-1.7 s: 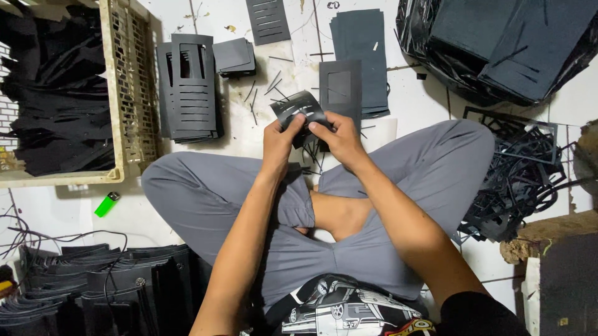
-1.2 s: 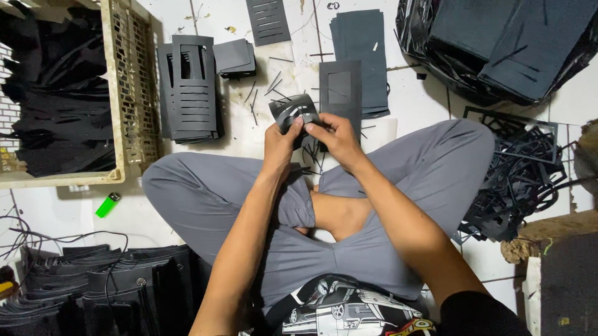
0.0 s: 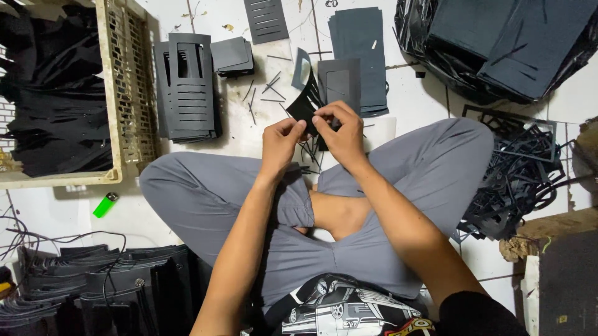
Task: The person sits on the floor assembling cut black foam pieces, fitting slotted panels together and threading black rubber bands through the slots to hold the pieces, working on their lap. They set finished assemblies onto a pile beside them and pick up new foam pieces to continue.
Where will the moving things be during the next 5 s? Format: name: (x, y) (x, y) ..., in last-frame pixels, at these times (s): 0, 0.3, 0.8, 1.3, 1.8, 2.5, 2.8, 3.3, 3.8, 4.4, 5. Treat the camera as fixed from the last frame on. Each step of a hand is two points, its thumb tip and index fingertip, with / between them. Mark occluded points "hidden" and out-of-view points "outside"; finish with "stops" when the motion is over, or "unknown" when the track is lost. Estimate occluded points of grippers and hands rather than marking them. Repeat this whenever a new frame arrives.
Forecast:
black slotted foam panel with window: (304, 98) (306, 98) (298, 96) (297, 98) (302, 98) (298, 112) (297, 111) (293, 109) (294, 110) (292, 109) (287, 107)
left hand: (304, 123)/(306, 129) (306, 121)/(302, 119) (293, 116)/(296, 119) (297, 119)/(297, 119) (296, 116)/(299, 118) (300, 117)/(302, 123) (299, 118)/(300, 123) (301, 120)/(302, 123) (307, 120)/(302, 121) (304, 117)/(303, 122) (295, 115)/(299, 119)
right hand: (316, 119)/(316, 117) (313, 121)/(315, 119) (322, 112)/(321, 113) (327, 107)/(326, 109) (318, 115)/(320, 125) (303, 131)/(306, 132) (304, 128)/(305, 125) (305, 132)/(309, 134) (308, 123)/(312, 123) (309, 127)/(306, 126) (310, 121)/(304, 117)

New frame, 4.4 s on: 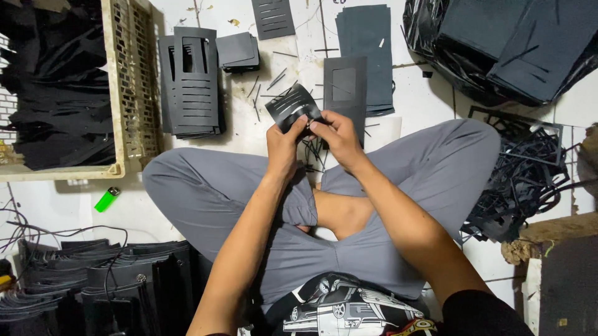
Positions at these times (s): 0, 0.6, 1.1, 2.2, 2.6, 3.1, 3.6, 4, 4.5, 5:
black slotted foam panel with window: (293, 106) (289, 104) (296, 102) (257, 104) (176, 90) stops
second black slotted foam panel with window: (345, 100) (345, 100) (345, 100) (345, 100) (345, 100) (345, 100) (343, 107) (345, 110) (347, 109) (339, 111)
left hand: (305, 115)/(305, 120) (296, 113)/(300, 117) (309, 124)/(305, 125) (228, 146)/(224, 136) (141, 148)/(112, 139) (230, 114)/(226, 96) (327, 134)/(324, 121) (326, 132)/(327, 120) (329, 133)/(329, 123) (313, 110)/(301, 99)
right hand: (310, 125)/(308, 124) (311, 119)/(306, 114) (350, 96)/(351, 93) (281, 48)/(279, 46) (190, 38)/(197, 10) (319, 129)/(318, 125) (360, 116)/(359, 113) (368, 114)/(369, 109) (360, 108)/(370, 96) (354, 108)/(355, 91)

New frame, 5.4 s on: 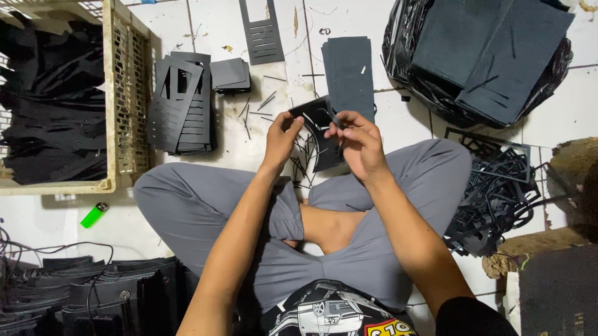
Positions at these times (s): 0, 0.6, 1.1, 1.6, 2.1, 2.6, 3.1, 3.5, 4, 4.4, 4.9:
second black slotted foam panel with window: (322, 131) (313, 131) (309, 147) (303, 148) (301, 155) (309, 158) (307, 149) (300, 148) (300, 152) stops
small black foam rectangle: hidden (324, 120) (318, 118) (341, 99) (281, 98) (225, 69) stops
left hand: (302, 120)/(297, 114) (295, 114)/(298, 111) (283, 116)/(285, 115) (283, 114)/(291, 116) (276, 122)/(279, 118) (283, 119)/(286, 119) (296, 110)/(302, 113) (301, 121)/(300, 122) (305, 131)/(303, 127) (300, 126)/(304, 123) (288, 116)/(296, 114)
right hand: (346, 134)/(337, 116) (318, 126)/(324, 107) (326, 118)/(328, 113) (354, 102)/(351, 105) (297, 106)/(297, 98) (271, 80)/(272, 71) (335, 116)/(333, 110) (316, 120)/(324, 104) (318, 122)/(316, 129) (322, 117)/(318, 119) (325, 105)/(334, 95)

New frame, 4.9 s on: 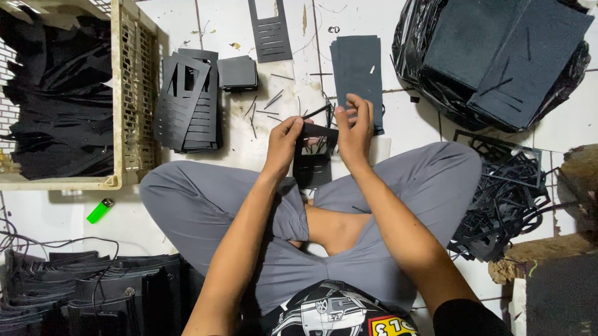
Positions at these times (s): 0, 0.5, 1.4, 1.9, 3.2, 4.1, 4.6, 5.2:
second black slotted foam panel with window: (314, 156) (311, 161) (314, 153) (302, 112) (271, 102) (309, 110) (310, 113) (305, 115)
thin black foam border offcut: (320, 111) (319, 117) (319, 128) stops
left hand: (300, 119)/(309, 118) (303, 126)/(308, 138) (294, 115)/(285, 101) (290, 116)/(295, 115) (260, 112)/(265, 107) (300, 118)/(309, 126) (289, 117)/(296, 131) (298, 118)/(303, 120)
right hand: (338, 109)/(347, 98) (308, 133)/(317, 136) (327, 120)/(327, 125) (328, 123)/(325, 113) (305, 160)/(303, 166) (318, 121)/(317, 110) (336, 112)/(330, 115) (304, 133)/(318, 114)

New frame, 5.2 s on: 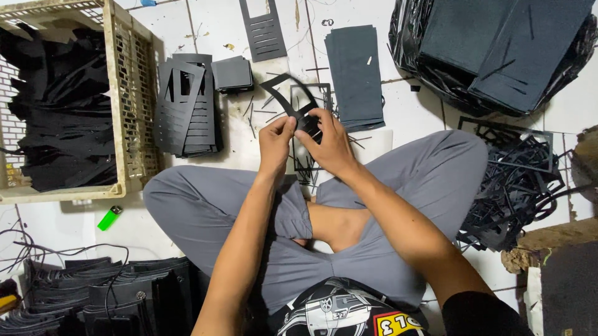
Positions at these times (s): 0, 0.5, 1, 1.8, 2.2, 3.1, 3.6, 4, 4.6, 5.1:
second black slotted foam panel with window: (299, 115) (301, 118) (296, 109) (304, 120) (305, 130) (307, 128) (306, 130) (299, 124) (303, 129) (297, 127)
left hand: (292, 118)/(298, 119) (300, 121)/(303, 134) (298, 118)/(302, 124) (308, 126)/(308, 128) (299, 125)/(300, 129) (302, 128)/(305, 135) (306, 131)/(309, 135) (309, 133)/(305, 132) (304, 127)/(303, 131) (298, 125)/(301, 129)
right hand: (297, 133)/(311, 113) (306, 128)/(306, 126) (314, 122)/(325, 105) (311, 137)/(312, 132) (307, 138)/(307, 133) (304, 143)/(312, 143) (311, 149)/(315, 145) (309, 139)/(314, 142) (312, 142)/(312, 139) (299, 134)/(310, 123)

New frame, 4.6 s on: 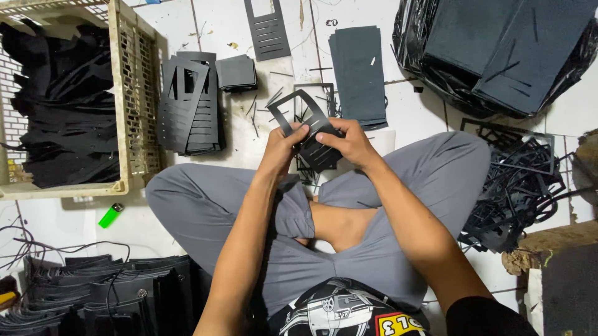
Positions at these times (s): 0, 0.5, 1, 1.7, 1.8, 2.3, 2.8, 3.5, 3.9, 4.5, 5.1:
second black slotted foam panel with window: (307, 129) (302, 127) (299, 121) (306, 126) (305, 127) (302, 122) (303, 125) (311, 141) (305, 127) (298, 123) (294, 118)
left hand: (308, 126)/(308, 130) (302, 124)/(305, 128) (296, 118)/(298, 120) (311, 127)/(310, 125) (306, 125)/(308, 126) (312, 129)/(310, 124) (315, 131)/(308, 132) (312, 132)/(311, 134) (309, 127)/(308, 127) (309, 123)/(303, 128) (306, 118)/(300, 121)
right hand: (317, 141)/(316, 138) (304, 134)/(314, 122) (348, 119)/(342, 120) (310, 141)/(315, 141) (310, 144)/(313, 143) (316, 140)/(315, 139) (314, 142)/(315, 141) (312, 140)/(315, 141) (314, 137)/(319, 121) (316, 122)/(317, 122) (297, 144)/(311, 125)

